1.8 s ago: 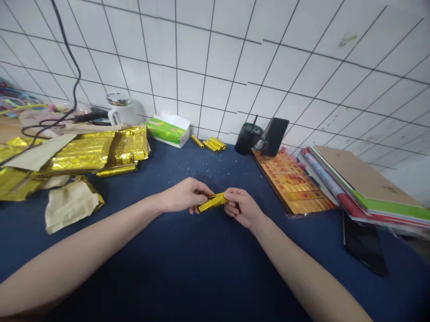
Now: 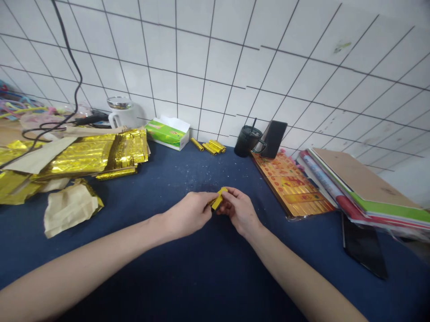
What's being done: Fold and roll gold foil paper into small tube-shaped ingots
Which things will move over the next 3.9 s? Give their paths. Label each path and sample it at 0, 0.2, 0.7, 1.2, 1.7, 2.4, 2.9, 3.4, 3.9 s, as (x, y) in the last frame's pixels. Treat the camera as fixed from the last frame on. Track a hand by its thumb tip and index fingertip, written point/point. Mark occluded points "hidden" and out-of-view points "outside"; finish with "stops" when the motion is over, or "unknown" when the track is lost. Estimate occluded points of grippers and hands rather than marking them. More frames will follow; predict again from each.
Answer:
small rolled gold foil paper: (219, 199) (219, 199) (216, 195) (215, 193) (215, 191) (217, 190) (221, 191) stops
left hand: (211, 207)/(223, 209) (212, 207)/(221, 212) (210, 206)/(220, 206) (208, 204)/(218, 203) (210, 205)/(218, 198) (211, 201)/(221, 194) (210, 198)/(220, 191) stops
right hand: (222, 192)/(224, 191) (222, 192)/(224, 190) (215, 198)/(222, 184) (212, 204)/(223, 182) (212, 203)/(224, 183) (214, 200)/(226, 180) (228, 188)/(229, 186) (225, 193)/(228, 187) (229, 189)/(228, 190)

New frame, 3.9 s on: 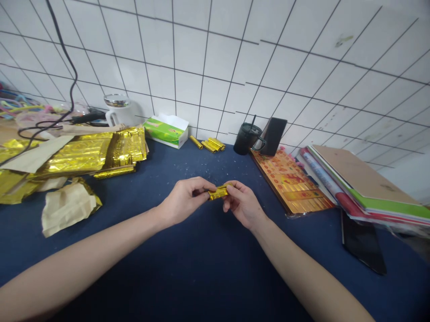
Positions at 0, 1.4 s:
right hand: (228, 187)/(227, 188) (213, 204)/(210, 198)

